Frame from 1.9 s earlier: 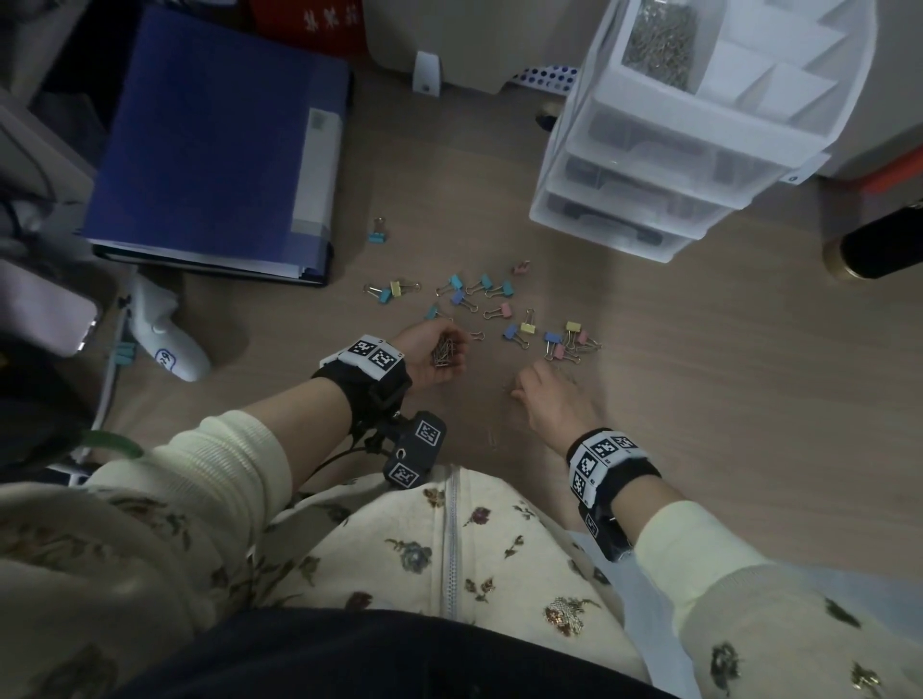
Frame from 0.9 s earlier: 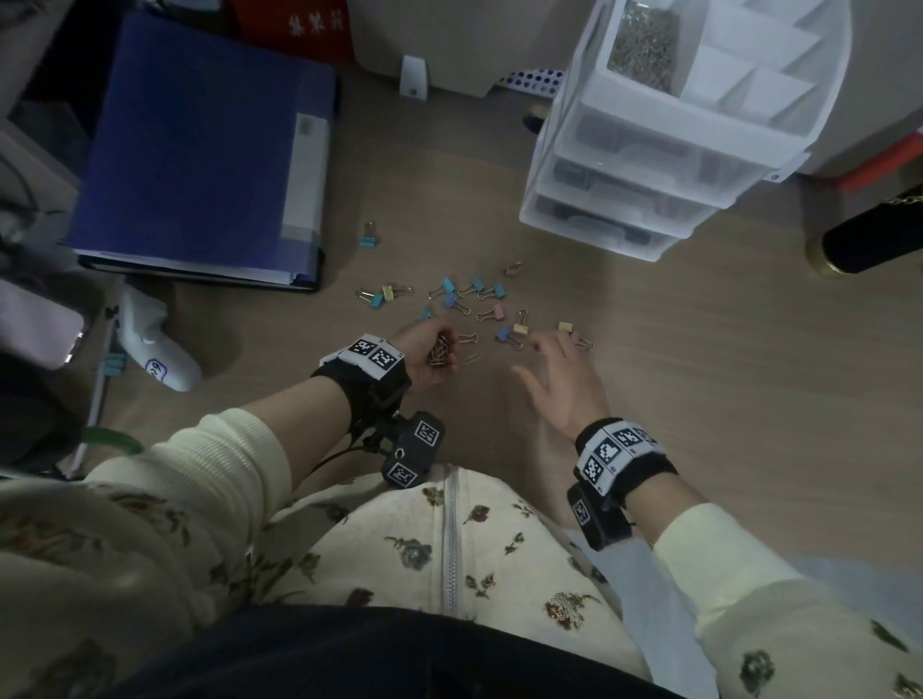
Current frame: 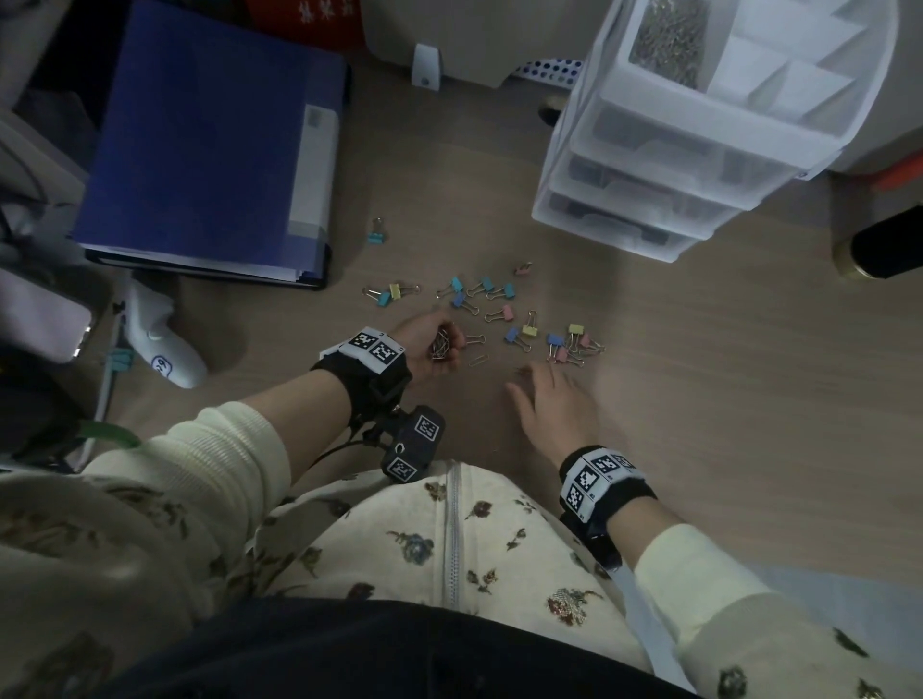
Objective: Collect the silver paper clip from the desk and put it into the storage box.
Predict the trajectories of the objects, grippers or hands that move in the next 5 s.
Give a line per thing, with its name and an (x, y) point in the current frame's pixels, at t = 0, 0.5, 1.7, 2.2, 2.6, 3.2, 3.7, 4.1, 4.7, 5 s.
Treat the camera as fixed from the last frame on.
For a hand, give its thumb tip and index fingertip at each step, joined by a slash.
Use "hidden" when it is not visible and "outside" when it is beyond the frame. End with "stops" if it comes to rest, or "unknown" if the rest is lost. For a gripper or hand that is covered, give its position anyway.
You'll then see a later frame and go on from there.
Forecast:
bunch of silver paper clips: (441, 342) (439, 344) (440, 353) (450, 361) (437, 360) (455, 359) (440, 356) stops
left hand: (451, 320)/(457, 331) (449, 324)/(453, 332) (453, 336)/(461, 343) (462, 345)/(469, 347) (453, 349)/(457, 349) (465, 339)/(477, 344) (458, 347)/(466, 343) (458, 346)/(465, 343) (452, 347)/(456, 347) (461, 348)/(466, 345)
right hand: (510, 385)/(528, 372) (510, 396)/(527, 394) (521, 380)/(533, 390) (496, 338)/(495, 348) (510, 373)/(514, 369) (476, 349)/(471, 339) (493, 365)/(496, 358) (500, 375)/(499, 359) (493, 372)/(497, 361) (487, 344)/(488, 344)

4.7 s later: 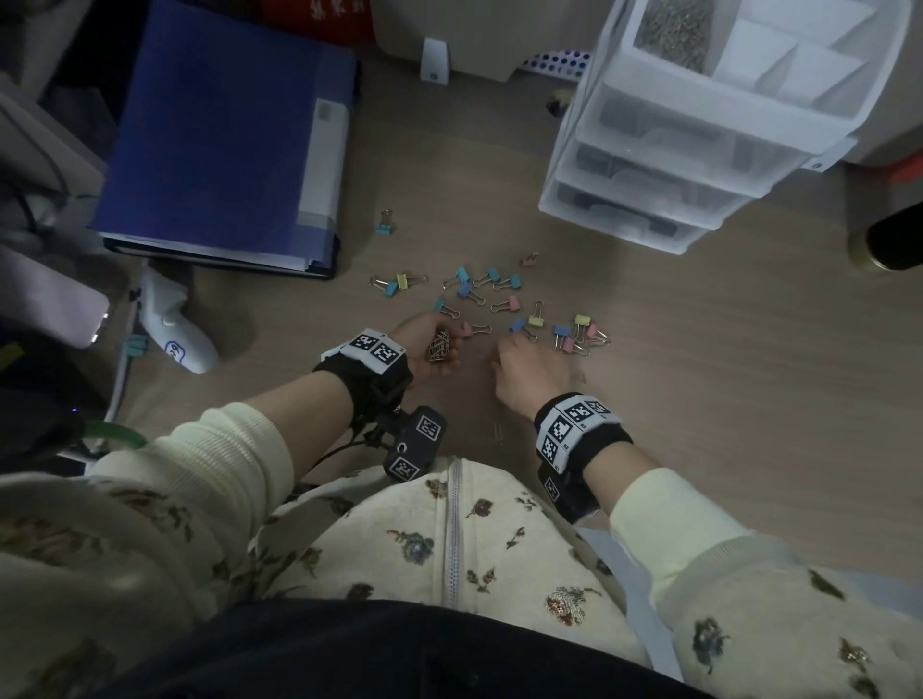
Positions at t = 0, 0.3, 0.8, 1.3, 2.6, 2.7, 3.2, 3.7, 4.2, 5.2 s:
bunch of silver paper clips: (438, 346) (443, 349) (446, 352) (447, 348) (456, 346) (455, 346) (468, 346) (459, 345) stops
left hand: (458, 335)/(461, 335) (467, 337)/(472, 333) (463, 339)/(471, 333) (463, 335)/(472, 330) (470, 331)/(476, 335) (469, 331)/(475, 334) (479, 326)/(493, 335) (471, 329)/(482, 336) stops
right hand: (499, 361)/(503, 350) (492, 332)/(493, 332) (496, 426)/(493, 390) (493, 421)/(500, 410) (535, 406)/(551, 401) (541, 406)/(557, 403) (489, 326)/(503, 333) (524, 400)/(527, 385) (517, 352)/(521, 358) (569, 369)/(579, 367)

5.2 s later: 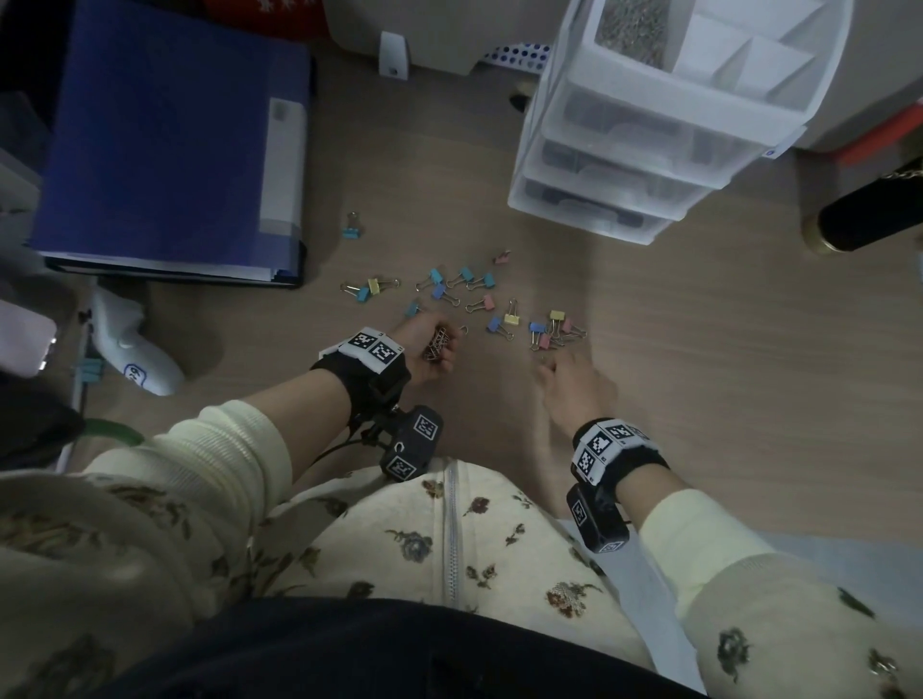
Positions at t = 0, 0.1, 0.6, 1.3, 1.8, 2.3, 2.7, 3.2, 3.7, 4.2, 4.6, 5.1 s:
bunch of silver paper clips: (437, 343) (436, 342) (448, 347) (444, 345) (459, 348) (461, 347) (459, 345) (452, 341) (454, 341) (467, 345) (458, 343) (455, 335)
pink binder clip: (567, 327) (567, 327) (567, 327) (567, 327) (567, 327) (567, 327) (570, 338) (577, 310) (577, 310) (577, 310) (577, 310) hidden
left hand: (448, 325)/(457, 335) (448, 324)/(458, 334) (465, 322)/(480, 328) (454, 325)/(461, 332) (472, 334)/(482, 337) (472, 332)/(477, 339) (471, 328)/(476, 335) (468, 322)/(473, 330) (465, 323)/(472, 331) (482, 329)/(489, 333) (474, 323)/(471, 328) (469, 312)/(465, 318)
right hand: (547, 365)/(557, 363) (542, 365)/(550, 364) (456, 331)/(457, 332) (537, 361)/(540, 340) (484, 343)/(484, 345) (574, 349)/(580, 334) (567, 350)/(569, 339) (561, 350)/(559, 330) (557, 346)/(564, 348) (480, 334)/(482, 332) (520, 318)/(520, 311) (541, 338)/(541, 329)

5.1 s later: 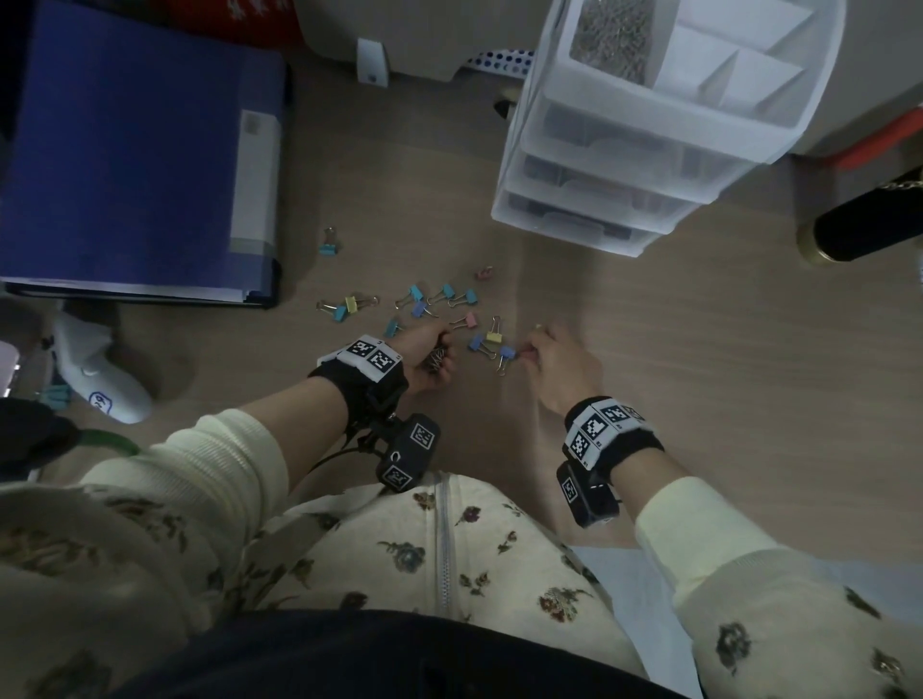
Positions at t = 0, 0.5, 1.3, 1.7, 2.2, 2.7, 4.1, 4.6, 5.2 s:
bunch of silver paper clips: (434, 356) (434, 357) (433, 351) (435, 349) (435, 349) (445, 353) (396, 347) (374, 348) (332, 334)
yellow binder clip: (541, 330) (541, 330) (535, 324) (542, 294) stops
pink binder clip: (525, 355) (462, 394) stops
left hand: (450, 330)/(444, 339) (452, 334)/(447, 341) (447, 330)/(447, 338) (448, 330)/(448, 338) (449, 328)/(450, 337) (458, 328)/(470, 336) (412, 326)/(418, 334) (395, 326)/(389, 334) (353, 311)/(343, 317)
right hand: (525, 356)/(526, 346) (522, 349)/(522, 344) (544, 335)/(549, 339) (552, 333)/(560, 329) (534, 348)/(538, 348) (463, 341)/(453, 334) (454, 324)/(454, 328) (464, 329)/(464, 315) (488, 340)/(497, 330)

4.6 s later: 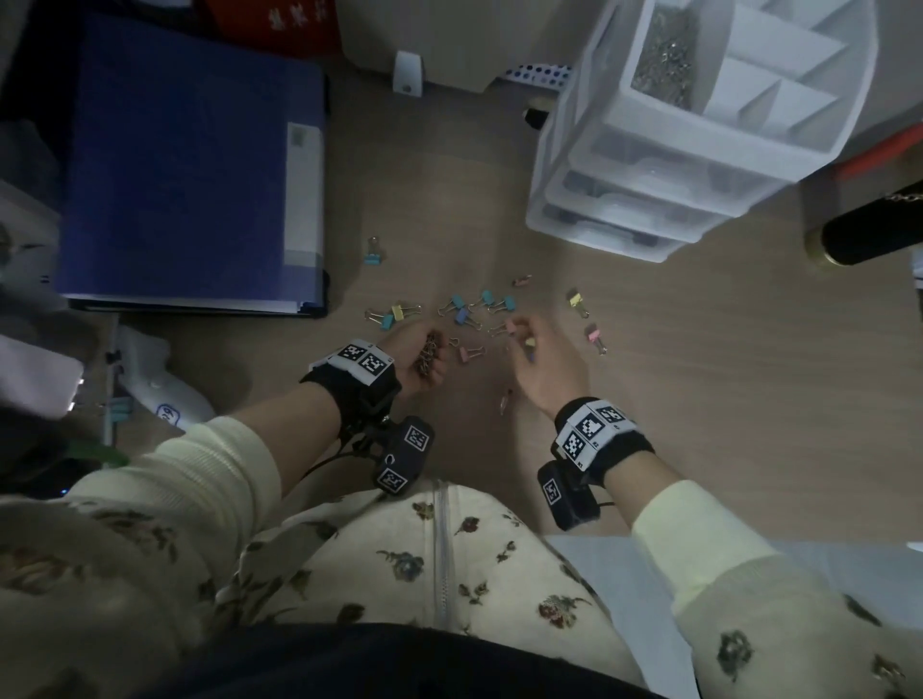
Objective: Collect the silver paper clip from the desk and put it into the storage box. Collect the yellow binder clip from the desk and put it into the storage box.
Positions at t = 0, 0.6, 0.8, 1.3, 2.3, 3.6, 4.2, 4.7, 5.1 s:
bunch of silver paper clips: (427, 356) (388, 343) (380, 342) (361, 324) (350, 313) (590, 119) (732, 5) (691, 51) hidden
yellow binder clip: (398, 313) (398, 313) (398, 313) (398, 313) (406, 318) hidden (444, 307) stops
left hand: (444, 334)/(443, 343) (403, 320)/(398, 327) (396, 317)/(388, 324) (371, 293)/(366, 306) (354, 282)/(353, 295) (592, 80)/(635, 97) outside outside (486, 186)/(504, 195)
right hand: (511, 336)/(508, 322) (528, 345)/(535, 335) (512, 334)/(517, 309) (505, 306)/(519, 292) (408, 324)/(404, 308) (629, 88)/(579, 89) outside outside (582, 246)/(565, 261)

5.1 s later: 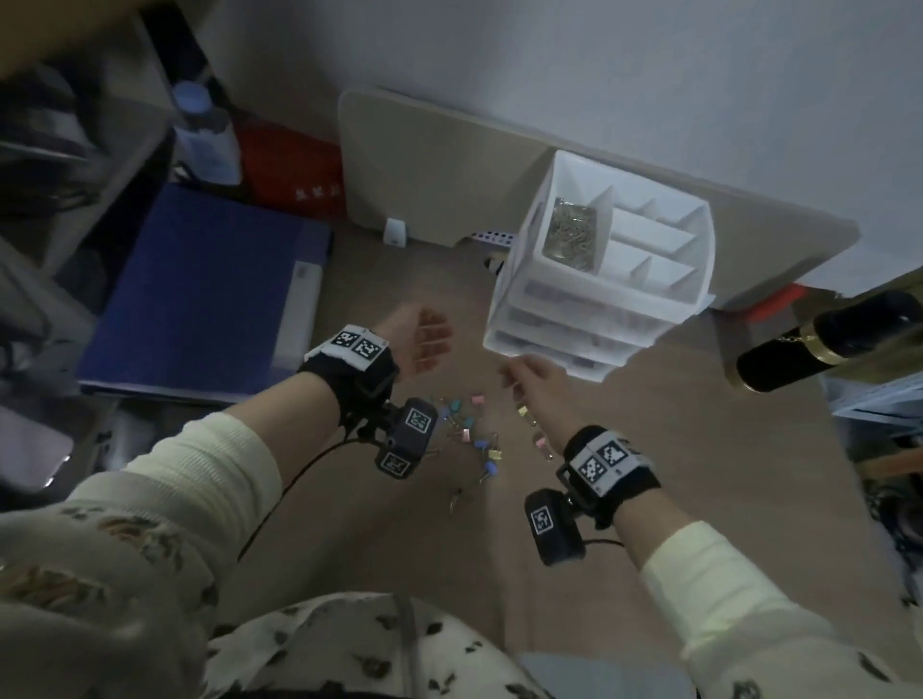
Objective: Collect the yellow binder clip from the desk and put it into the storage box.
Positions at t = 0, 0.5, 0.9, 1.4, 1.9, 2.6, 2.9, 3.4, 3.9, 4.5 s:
yellow binder clip: (405, 408) (405, 408) (405, 408) (405, 408) (405, 408) (398, 409) (405, 408) (408, 410) (412, 413) (438, 422)
yellow binder clip: (493, 454) (493, 454) (489, 442) (492, 446) (495, 450) hidden hidden hidden (499, 443) (449, 417)
left hand: (439, 313)/(450, 320) (391, 411)/(401, 414) (400, 405)/(409, 407) (391, 393)/(399, 395) (386, 387)/(395, 389) (335, 364)/(347, 366) (337, 363)/(350, 366) (424, 380)/(437, 387) (422, 397)/(433, 402) (454, 398)/(459, 409)
right hand: (512, 361)/(499, 373) (481, 458)/(492, 450) (479, 448)/(487, 441) (456, 431)/(460, 430) (474, 390)/(474, 385) (404, 409)/(407, 395) (412, 415)/(416, 404) (423, 386)/(421, 383) (496, 454)/(504, 454) (499, 391)/(494, 382)

